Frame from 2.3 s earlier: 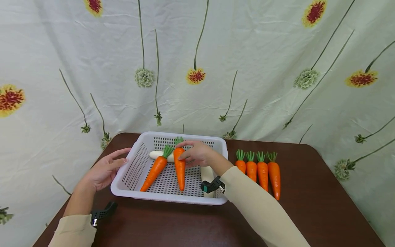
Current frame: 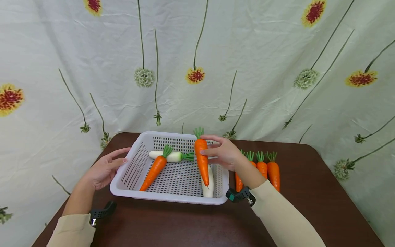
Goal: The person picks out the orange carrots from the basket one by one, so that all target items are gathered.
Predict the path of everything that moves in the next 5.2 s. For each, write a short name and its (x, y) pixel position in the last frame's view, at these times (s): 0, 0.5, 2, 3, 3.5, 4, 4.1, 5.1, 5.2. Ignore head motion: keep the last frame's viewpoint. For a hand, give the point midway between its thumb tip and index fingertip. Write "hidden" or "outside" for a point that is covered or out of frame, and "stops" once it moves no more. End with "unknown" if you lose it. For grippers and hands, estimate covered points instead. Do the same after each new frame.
orange carrot with green top: (202, 160) (211, 160) (251, 174) (276, 178) (285, 179) (287, 181) (287, 181) (284, 179) (283, 179)
right hand: (192, 144) (203, 144) (246, 153) (272, 161) (279, 164) (278, 166) stops

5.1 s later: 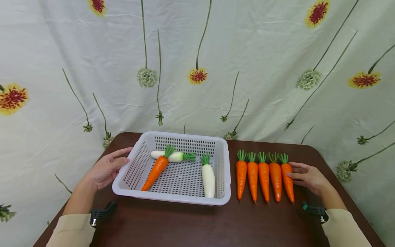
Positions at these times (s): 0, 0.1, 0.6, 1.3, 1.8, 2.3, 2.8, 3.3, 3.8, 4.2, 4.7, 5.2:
right hand: (279, 168) (279, 168) (278, 163) (263, 160) (245, 160) (224, 161) (207, 161) (193, 157) (177, 155) (165, 154) (160, 153) (154, 155)

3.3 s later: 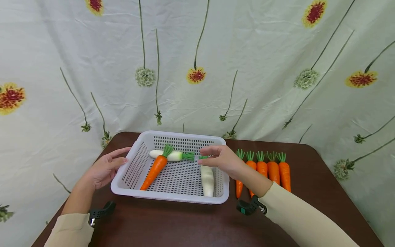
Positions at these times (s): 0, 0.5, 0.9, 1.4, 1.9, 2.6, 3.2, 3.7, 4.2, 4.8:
orange carrot with green top: (155, 171) (155, 171) (155, 171) (155, 171) (155, 171) (154, 171) (155, 170) (160, 169) (165, 168) (172, 164)
right hand: (191, 156) (175, 154) (164, 153) (158, 153) (153, 154) (148, 159) (149, 159) (152, 156) (155, 154) (162, 150)

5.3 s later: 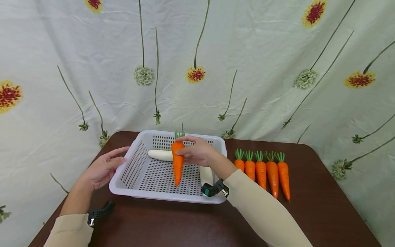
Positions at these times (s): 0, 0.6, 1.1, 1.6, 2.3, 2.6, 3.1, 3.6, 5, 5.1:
orange carrot with green top: (178, 161) (189, 162) (202, 163) (219, 164) (244, 167) (253, 170) (271, 171) (285, 173) (295, 178) (295, 178)
right hand: (168, 147) (180, 145) (193, 145) (211, 147) (235, 150) (245, 151) (263, 154) (277, 158) (284, 166) (284, 166)

